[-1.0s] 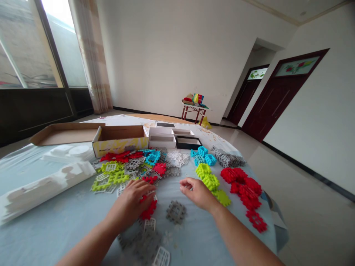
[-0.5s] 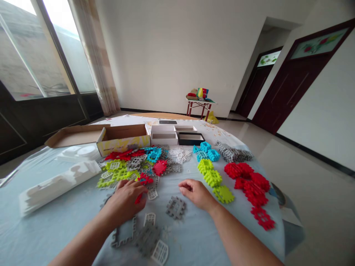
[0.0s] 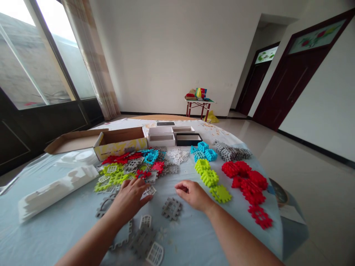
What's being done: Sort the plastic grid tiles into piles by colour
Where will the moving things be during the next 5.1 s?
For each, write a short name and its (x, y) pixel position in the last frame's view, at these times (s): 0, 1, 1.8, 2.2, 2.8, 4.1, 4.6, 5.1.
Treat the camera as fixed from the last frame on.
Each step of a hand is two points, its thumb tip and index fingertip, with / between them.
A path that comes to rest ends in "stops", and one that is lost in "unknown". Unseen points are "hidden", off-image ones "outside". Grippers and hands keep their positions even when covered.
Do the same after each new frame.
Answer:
solid grey tile: (143, 242) (143, 242) (143, 242) (148, 240) (140, 218) (136, 219) (154, 202) hidden
white arched window grid: (155, 253) (155, 253) (155, 253) (157, 254) (159, 203) hidden hidden hidden
white arched window grid: (145, 222) (145, 222) (145, 222) (145, 222) (145, 222) (145, 222) (145, 222) (144, 207)
white square window grid: (149, 191) (163, 164) hidden hidden hidden hidden hidden hidden
left hand: (152, 196)/(152, 188) (163, 161)/(161, 162) (163, 176)/(163, 176) outside/(163, 240) (148, 191)/(150, 188) (127, 180)/(131, 184) stops
right hand: (177, 192)/(174, 189) (177, 190)/(174, 188) (177, 190)/(175, 188) (178, 191)/(175, 188) (172, 196)/(167, 193) (138, 227)/(133, 208) (148, 216)/(144, 198) (141, 207)/(140, 208)

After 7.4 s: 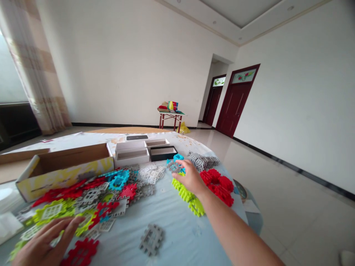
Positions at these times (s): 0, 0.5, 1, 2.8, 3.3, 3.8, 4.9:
grey tile with window grid: (151, 240) (151, 240) (151, 240) (205, 157) hidden hidden hidden
solid grey tile: (175, 167) (197, 154) hidden hidden hidden hidden hidden
grey square frame tile: outside outside outside outside outside outside (135, 220)
right hand: (174, 175)/(175, 162) (196, 154)/(199, 150) (182, 160)/(182, 154) (202, 155)/(206, 150) (151, 190)/(149, 183) outside (136, 240)/(135, 204)

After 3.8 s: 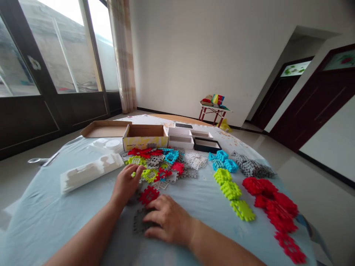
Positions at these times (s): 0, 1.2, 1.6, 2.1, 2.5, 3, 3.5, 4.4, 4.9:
grey square frame tile: (142, 221) (182, 189) (243, 157) (243, 154) hidden hidden hidden hidden hidden
solid red tile: (177, 168) (177, 168) (177, 168) (177, 168) (177, 168) (177, 166) (181, 177) (184, 184) (204, 174)
grey square panel tile: (173, 176) (173, 176) (173, 176) (173, 176) (173, 176) (173, 176) (185, 186) (191, 209) (191, 209)
lime green frame tile: hidden (152, 173) (152, 173) (152, 173) (152, 173) (152, 173) (165, 180) (168, 181) (168, 181)
right hand: (143, 241)/(142, 224) (185, 203)/(184, 177) (241, 162)/(246, 154) (241, 154)/(246, 152) (232, 151)/(234, 146) (177, 179)/(178, 165) (185, 191)/(182, 176) (187, 193)/(182, 178) (203, 182)/(206, 169)

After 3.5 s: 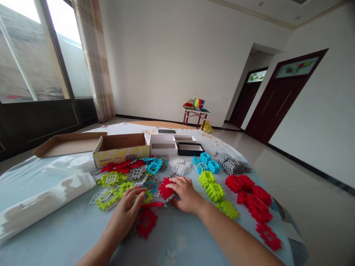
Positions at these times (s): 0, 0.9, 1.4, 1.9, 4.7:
solid red tile: (166, 188) (169, 196) (188, 182) (239, 179) hidden
grey square panel tile: (170, 199) (178, 223) stops
left hand: (145, 194)/(147, 192) (129, 188)/(133, 187) unknown
right hand: (170, 204)/(166, 188) (172, 206)/(166, 190) (187, 190)/(189, 176) (237, 174)/(244, 173) (243, 171)/(242, 166)

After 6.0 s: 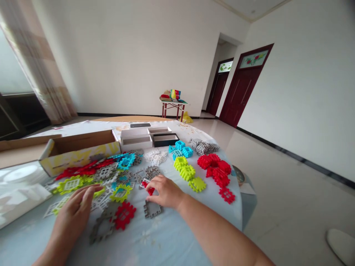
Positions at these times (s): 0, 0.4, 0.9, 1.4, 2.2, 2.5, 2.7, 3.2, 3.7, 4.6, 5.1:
red toothed tile: (149, 188) (163, 172) (217, 167) (219, 171) (219, 175) (220, 175) (221, 177) (219, 178) (219, 178) (219, 178) hidden
grey square panel tile: (153, 208) (153, 208) (153, 208) (153, 208) (153, 208) (153, 208) (153, 208) (153, 208) (151, 199) (160, 178) (203, 142)
right hand: (146, 200)/(146, 193) (168, 174)/(165, 171) (218, 165)/(211, 164) (219, 163)/(211, 161) (216, 173)/(218, 168) (220, 175)/(222, 167) (219, 177)/(222, 170) (170, 197)/(167, 185) (151, 201)/(150, 202) (161, 188)/(161, 170) (201, 143)/(204, 139)

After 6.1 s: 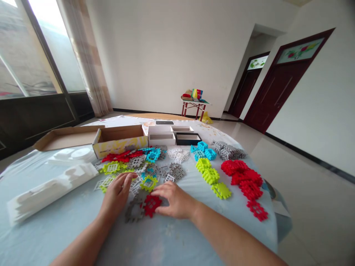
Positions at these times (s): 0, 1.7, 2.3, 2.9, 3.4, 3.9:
red tile with window grid: (152, 205) (242, 160) hidden hidden hidden hidden
white square window grid: (169, 179) (169, 179) (169, 179) (173, 180) (179, 154) hidden
right hand: (156, 212)/(151, 195) (244, 161)/(244, 154) (219, 159)/(216, 155) (172, 186)/(171, 178) (179, 154)/(179, 151) (179, 169)/(179, 165)

